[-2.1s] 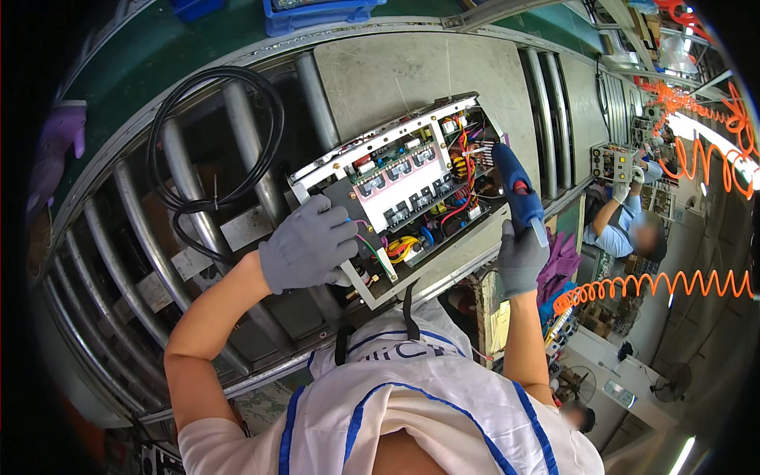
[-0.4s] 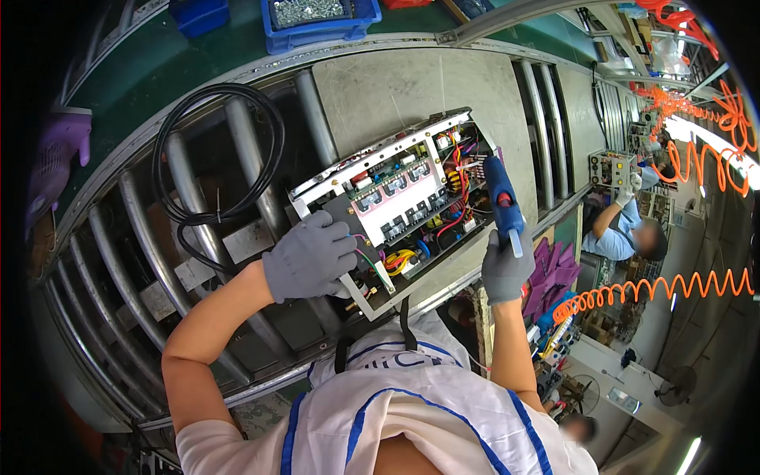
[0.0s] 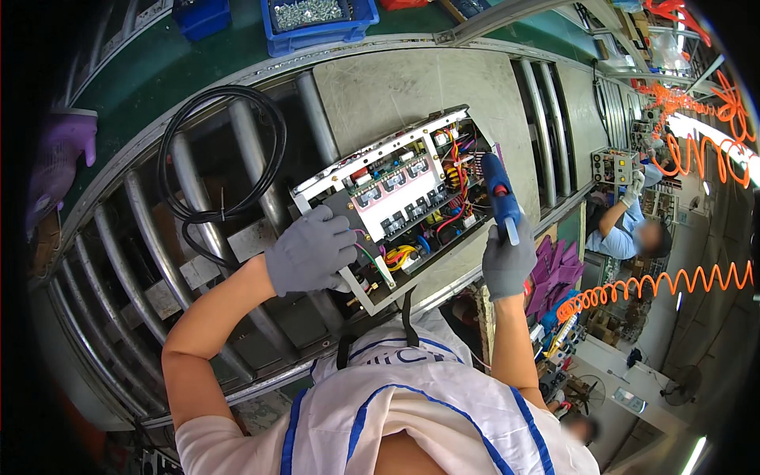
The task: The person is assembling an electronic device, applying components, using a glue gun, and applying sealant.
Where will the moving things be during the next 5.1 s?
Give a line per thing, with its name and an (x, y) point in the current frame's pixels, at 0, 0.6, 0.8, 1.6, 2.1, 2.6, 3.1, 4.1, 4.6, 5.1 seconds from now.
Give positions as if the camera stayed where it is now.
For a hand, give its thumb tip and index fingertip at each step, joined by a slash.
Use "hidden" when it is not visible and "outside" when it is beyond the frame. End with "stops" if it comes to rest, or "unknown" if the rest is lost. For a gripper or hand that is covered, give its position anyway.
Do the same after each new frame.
open metal-framed electronic chassis: (398, 203) (403, 201) (396, 190) (345, 157) (388, 180) (422, 209) (426, 208) (419, 173) (419, 213) (455, 222)
blue hot glue gun: (501, 194) (556, 246) (549, 282) (502, 301) (506, 298) stops
coiled black power cable: (222, 156) (222, 156) (222, 156) (222, 156) (222, 156) (222, 156) (222, 156) hidden hidden (271, 257)
left hand: (337, 283)/(338, 260) (331, 276)/(334, 250) (324, 273)/(342, 244) (291, 248)/(297, 223) (321, 277)/(324, 249) (345, 292)/(343, 259) (391, 321)/(399, 298) (360, 268)/(360, 265) (372, 335)/(373, 326) (282, 287)/(270, 259)
right hand: (497, 228)/(517, 207) (542, 283)/(537, 259) (554, 303)/(533, 292) (509, 310)/(497, 316) (519, 295)/(519, 301) (491, 169)/(484, 160) (496, 177)/(487, 162) (516, 188)/(513, 164) (494, 218)/(496, 200) (509, 218)/(509, 209)

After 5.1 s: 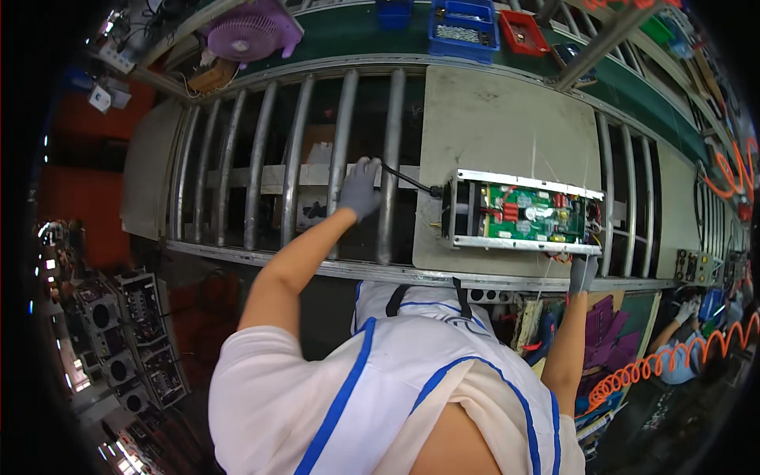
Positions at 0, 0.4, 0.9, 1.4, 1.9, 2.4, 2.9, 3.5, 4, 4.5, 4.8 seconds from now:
open metal-framed electronic chassis: (522, 214) (534, 251) (525, 241) (492, 222) stops
coiled black power cable: (378, 169) (389, 176) (380, 141) (404, 128) (367, 114) (492, 73) hidden hidden (400, 116) stops
left hand: (373, 188)/(378, 162) (384, 170)/(387, 165) (396, 186)/(403, 172) (414, 225)/(424, 218) (413, 232)/(433, 225) (476, 198)/(483, 167) (513, 210)/(520, 173) (482, 213)/(499, 198) (467, 240)/(478, 222) (397, 223)/(400, 218) (392, 254)/(395, 250)
right hand: (574, 247)/(578, 241) (576, 259)/(582, 253) (573, 259)/(579, 251) (563, 182)/(575, 155) (383, 160)/(381, 149) (560, 162)/(580, 146) (609, 271)/(611, 263) (514, 432)/(516, 431) (568, 282)/(580, 276) (565, 246)/(563, 245) (563, 246)/(563, 244)

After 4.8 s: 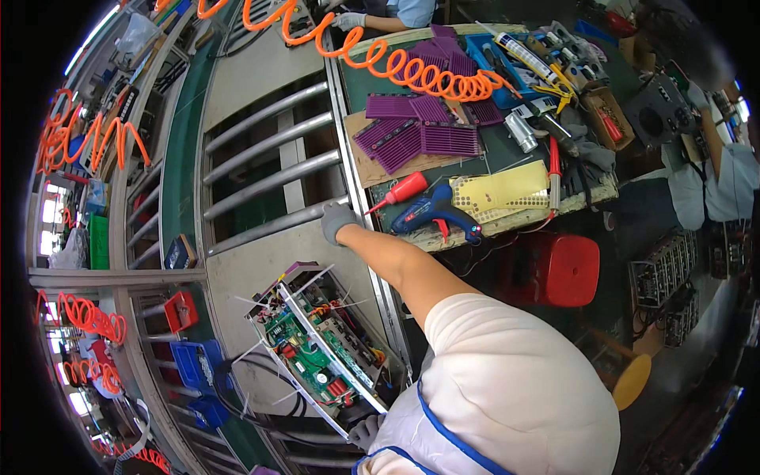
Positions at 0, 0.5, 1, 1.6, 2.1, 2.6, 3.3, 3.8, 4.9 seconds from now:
yellow caulking gun with sealant tube: (532, 64) (532, 64) (523, 64) (568, 93) (503, 333) (487, 331) (479, 332) (478, 336) (487, 330)
left hand: (384, 418)/(379, 418) (380, 409)/(367, 411) (389, 420)/(365, 424) (485, 336)/(449, 317) (448, 341)/(447, 328) (428, 347)/(427, 327) (419, 360)/(420, 335) (418, 362)/(421, 340) (425, 349)/(426, 328)
right hand: (328, 225)/(329, 220) (391, 209)/(384, 195) (553, 90)/(550, 99) (621, 149)/(599, 154) (574, 287)/(558, 297) (569, 287)/(556, 302) (570, 272)/(562, 290) stops

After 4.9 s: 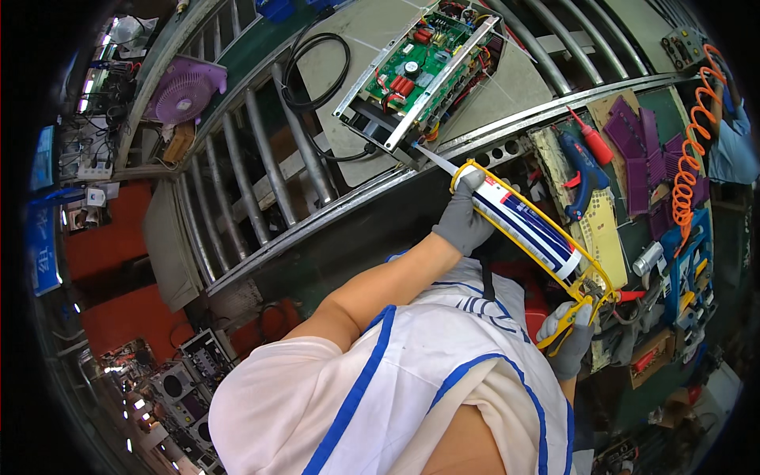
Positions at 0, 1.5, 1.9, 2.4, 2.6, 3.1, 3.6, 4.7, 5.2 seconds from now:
yellow caulking gun with sealant tube: (528, 232) (695, 264) stops
black-handled cutting pliers: hidden hidden hidden (607, 335) (613, 333) (601, 346) (494, 160) (471, 127) (461, 117)
left hand: (479, 172)/(492, 174) (476, 191)/(466, 175) (423, 100)/(415, 86) (431, 88)/(416, 84) (428, 87)/(412, 84) (430, 89)/(420, 84) (497, 80)/(509, 75) (534, 83)/(519, 84) (484, 95)/(478, 91)
right hand: (591, 306)/(563, 313) (688, 298)/(683, 287) (641, 301)/(638, 302) (609, 296)/(607, 309) (616, 309)/(609, 341) (614, 348)/(608, 337) (477, 179)/(488, 152) (455, 136)/(477, 122) (441, 127)/(466, 116)

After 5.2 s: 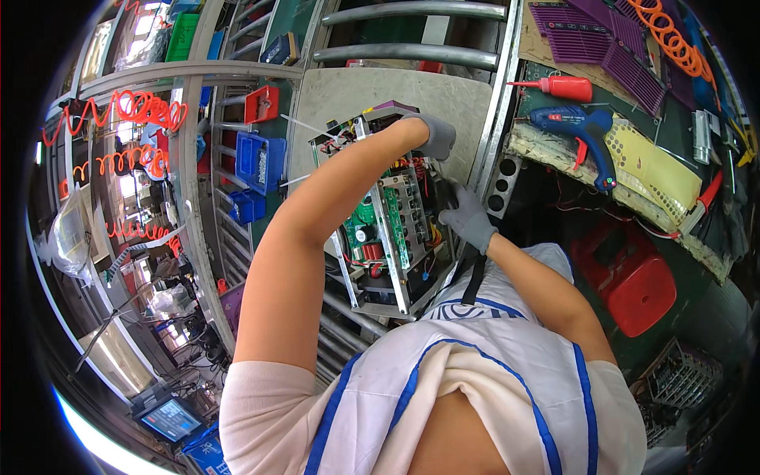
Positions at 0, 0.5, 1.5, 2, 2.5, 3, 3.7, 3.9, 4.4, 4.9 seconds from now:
open metal-framed electronic chassis: (382, 214) (382, 214) (382, 214) (365, 222) (344, 232) (347, 236) (362, 230) (378, 220) (397, 213) (397, 213)
black-handled cutting pliers: (444, 190) (440, 190) (413, 155) (374, 135) (325, 147) (306, 162) (313, 174) (323, 164) (353, 161) (358, 163)
bunch of white zip tie ends: hidden hidden (393, 131) (336, 102) (306, 136) (326, 150) (353, 175) (357, 177) (390, 147) (384, 150)
left hand: (440, 157)/(434, 154) (439, 156)/(436, 156) (399, 116)/(399, 115) (325, 127)/(330, 119) (306, 147)/(312, 140) (326, 162)/(332, 157) (349, 183)/(365, 181) (354, 182)/(357, 171) (400, 165)/(405, 151) (393, 167)/(398, 161)
right hand: (439, 215)/(449, 180) (435, 208)/(440, 186) (420, 178)/(416, 135) (413, 135)/(370, 100) (359, 125)/(322, 119) (334, 134)/(323, 135) (329, 146)/(330, 149) (336, 140)/(337, 139) (356, 133)/(366, 132) (363, 140)/(373, 140)

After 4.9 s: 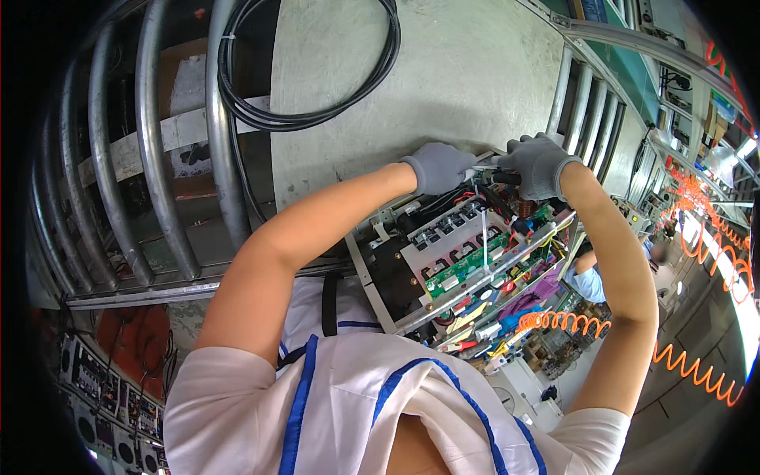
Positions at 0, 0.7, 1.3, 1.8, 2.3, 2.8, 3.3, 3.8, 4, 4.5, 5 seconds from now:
black-handled cutting pliers: (501, 177) (499, 180) (529, 259) (488, 206) (414, 206) (409, 205) (409, 169) (557, 313) (533, 343) (432, 351) (451, 352)
bunch of white zip tie ends: (480, 159) (481, 160) (497, 211) (410, 161) (389, 204) (382, 202) (358, 182) (220, 209) hidden hidden hidden
left hand: (461, 173)/(462, 170) (463, 175)/(466, 170) (496, 247)/(493, 225) (406, 174)/(405, 167) (366, 211)/(369, 202) (367, 210)/(367, 202) (358, 188)/(354, 184) (211, 189)/(217, 193) (202, 159)/(201, 153) (324, 284)/(312, 269) (424, 297)/(442, 286)
right hand: (524, 190)/(505, 169) (522, 192)/(502, 177) (541, 261)/(522, 233) (507, 213)/(485, 194) (434, 210)/(411, 193) (428, 210)/(416, 199) (438, 175)/(426, 163) (544, 309)/(559, 287) (522, 343)/(537, 327) (440, 346)/(440, 339) (446, 354)/(457, 359)

